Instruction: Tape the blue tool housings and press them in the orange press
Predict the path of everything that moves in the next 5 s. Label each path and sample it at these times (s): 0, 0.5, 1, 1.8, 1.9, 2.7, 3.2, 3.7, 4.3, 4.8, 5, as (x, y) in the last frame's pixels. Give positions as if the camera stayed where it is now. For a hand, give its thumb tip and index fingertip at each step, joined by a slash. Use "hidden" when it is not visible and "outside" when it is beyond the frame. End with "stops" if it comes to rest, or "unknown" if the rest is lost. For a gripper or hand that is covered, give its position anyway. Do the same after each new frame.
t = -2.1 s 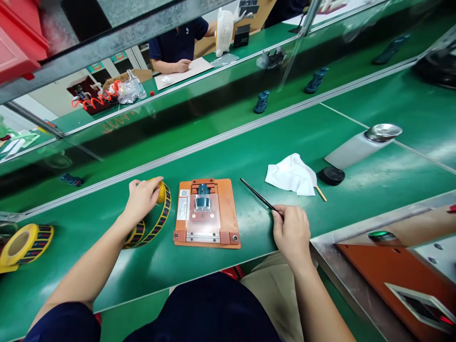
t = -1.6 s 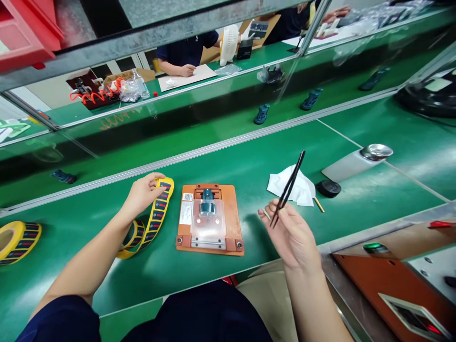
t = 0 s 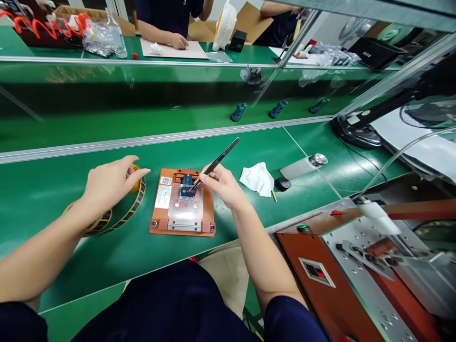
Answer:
black tweezers: (216, 162) (217, 164) (217, 164) (216, 162) (235, 158) (237, 199) stops
clear hinged jig lid: (186, 206) (186, 206) (186, 206) (186, 206) (186, 206) (183, 254) (184, 256) (184, 253) (180, 256) stops
blue tool housing: (187, 186) (187, 186) (187, 186) (187, 186) (187, 186) (187, 186) (187, 186) (185, 188) (218, 197) (202, 201) (194, 201)
left hand: (149, 172)/(140, 163) (181, 237)/(190, 219) (180, 235)/(190, 219) (186, 228)/(193, 199) (188, 228)/(193, 195) (180, 279)/(190, 271) (182, 275)/(185, 273) (175, 256)/(186, 254) (218, 190)/(217, 173) (210, 182)/(209, 178) (204, 177)/(200, 186)
right hand: (199, 175)/(202, 175) (198, 176)/(202, 176) (198, 177)/(202, 176) (201, 174)/(203, 173) (216, 166)/(216, 164) (211, 204)/(201, 194) (194, 199)/(184, 195) (181, 202)/(193, 191) (217, 205)/(218, 203) (217, 192)/(197, 205) (208, 198)/(193, 207)

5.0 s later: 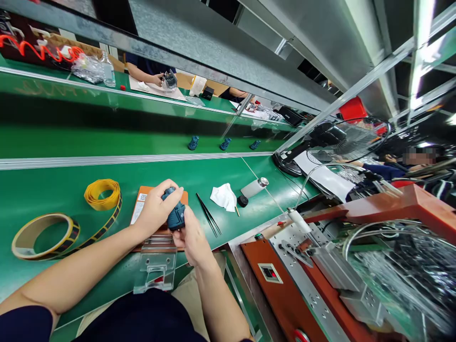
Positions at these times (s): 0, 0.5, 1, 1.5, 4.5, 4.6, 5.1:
blue tool housing: (174, 209) (174, 202) (200, 201) (218, 220) (257, 294) (256, 293) (262, 301)
left hand: (183, 188)/(179, 197) (183, 184)/(179, 192) (200, 205)/(196, 193) (222, 222)/(217, 220) (250, 300)/(261, 286) (248, 301)/(263, 289) (254, 307)/(272, 302)
right hand: (186, 205)/(172, 216) (169, 219)/(175, 200) (195, 218)/(205, 196) (213, 234)/(223, 216) outside outside outside

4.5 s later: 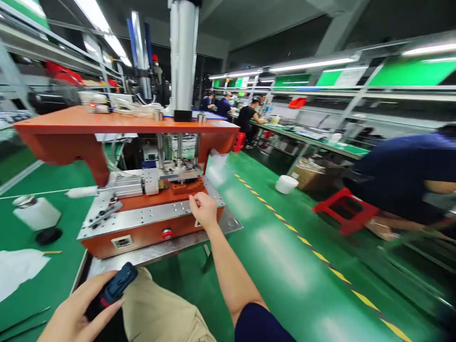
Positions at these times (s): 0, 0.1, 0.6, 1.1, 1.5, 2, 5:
blue tool housing: (114, 289) (113, 291) (116, 290) (116, 291) (115, 289) (138, 233) hidden
left hand: (115, 303)/(114, 276) (116, 305)/(117, 276) (120, 301)/(123, 273) (119, 301)/(122, 274) (119, 301)/(119, 274) (138, 244)/(139, 220) unknown
right hand: (191, 196)/(193, 206) (191, 196)/(193, 206) (190, 196)/(194, 206) (190, 196)/(194, 207) (190, 197)/(194, 207) (186, 183)/(183, 177) outside

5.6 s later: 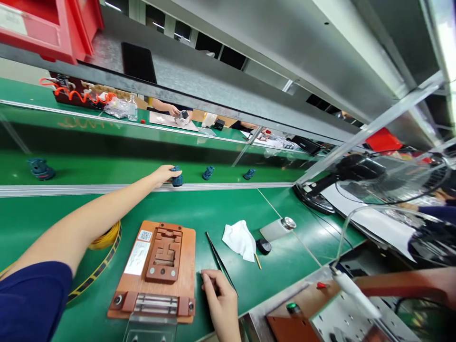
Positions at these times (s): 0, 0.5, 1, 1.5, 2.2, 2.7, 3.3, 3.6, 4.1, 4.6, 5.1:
black tweezers: (219, 260) (219, 260) (219, 260) (215, 257) (222, 249) (183, 226) (155, 215) (193, 220) (200, 225) stops
yellow label tape roll with coiled backing: (100, 255) (100, 255) (100, 255) (100, 255) (68, 267) (55, 281) (52, 285) (62, 270) (57, 264) stops
clear hinged jig lid: (150, 331) (150, 331) outside (164, 263) (162, 273) stops
blue tool housing: (177, 177) (169, 241) stops
left hand: (184, 171)/(180, 173) (173, 231)/(175, 223) outside (147, 253)/(157, 247) (119, 227)/(117, 221) (93, 241)/(89, 232) (96, 240)/(97, 238) (126, 226)/(114, 224) (138, 270)/(142, 253) (145, 314)/(162, 290) (153, 311)/(169, 272)
right hand: (206, 274)/(201, 275) (164, 262)/(171, 217) (158, 274)/(164, 229) (217, 268)/(219, 258) (227, 265)/(227, 258) (165, 231)/(166, 225) (133, 224)/(139, 221) (177, 226)/(179, 225) (187, 231)/(187, 231) stops

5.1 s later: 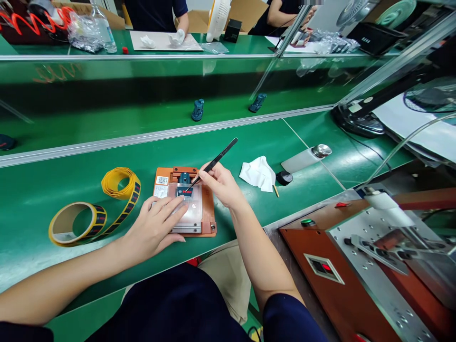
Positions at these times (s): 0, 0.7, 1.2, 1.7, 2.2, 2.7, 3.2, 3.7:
black tweezers: (212, 163) (252, 172) (242, 201) stops
clear hinged jig lid: (185, 208) (184, 206) (182, 253) (185, 251) (185, 245) (181, 258) stops
blue tool housing: (185, 185) (185, 185) (185, 185) (185, 185) (185, 185) (181, 179) (215, 188) (212, 192)
left hand: (182, 233)/(189, 207) (186, 213)/(181, 177) (180, 279)/(196, 281) (182, 277)/(199, 272) (179, 272)/(200, 269) (169, 184)/(169, 163) (213, 189)/(216, 166) (210, 193)/(211, 172)
right hand: (199, 172)/(200, 172) (236, 179)/(235, 172) (217, 200)/(207, 187) (193, 195)/(181, 190) (189, 184)/(180, 180) (180, 200)/(184, 179) (219, 207)/(228, 204) (222, 197)/(215, 201)

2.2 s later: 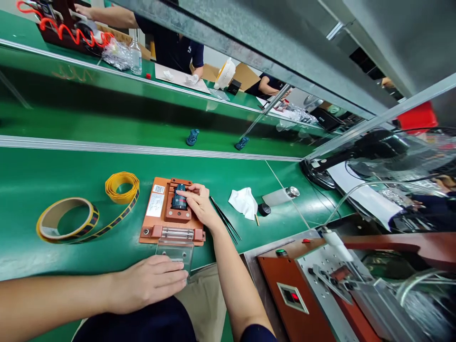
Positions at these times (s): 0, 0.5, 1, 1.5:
clear hinged jig lid: (174, 260) (172, 270) stops
blue tool housing: (180, 198) (183, 192) (212, 204) (209, 208)
left hand: (164, 288)/(186, 287) (181, 195)/(181, 178) (222, 205)/(222, 187) (218, 208)/(217, 192)
right hand: (188, 200)/(180, 194) (182, 212)/(189, 194) (223, 221)/(226, 221) (225, 214)/(215, 217)

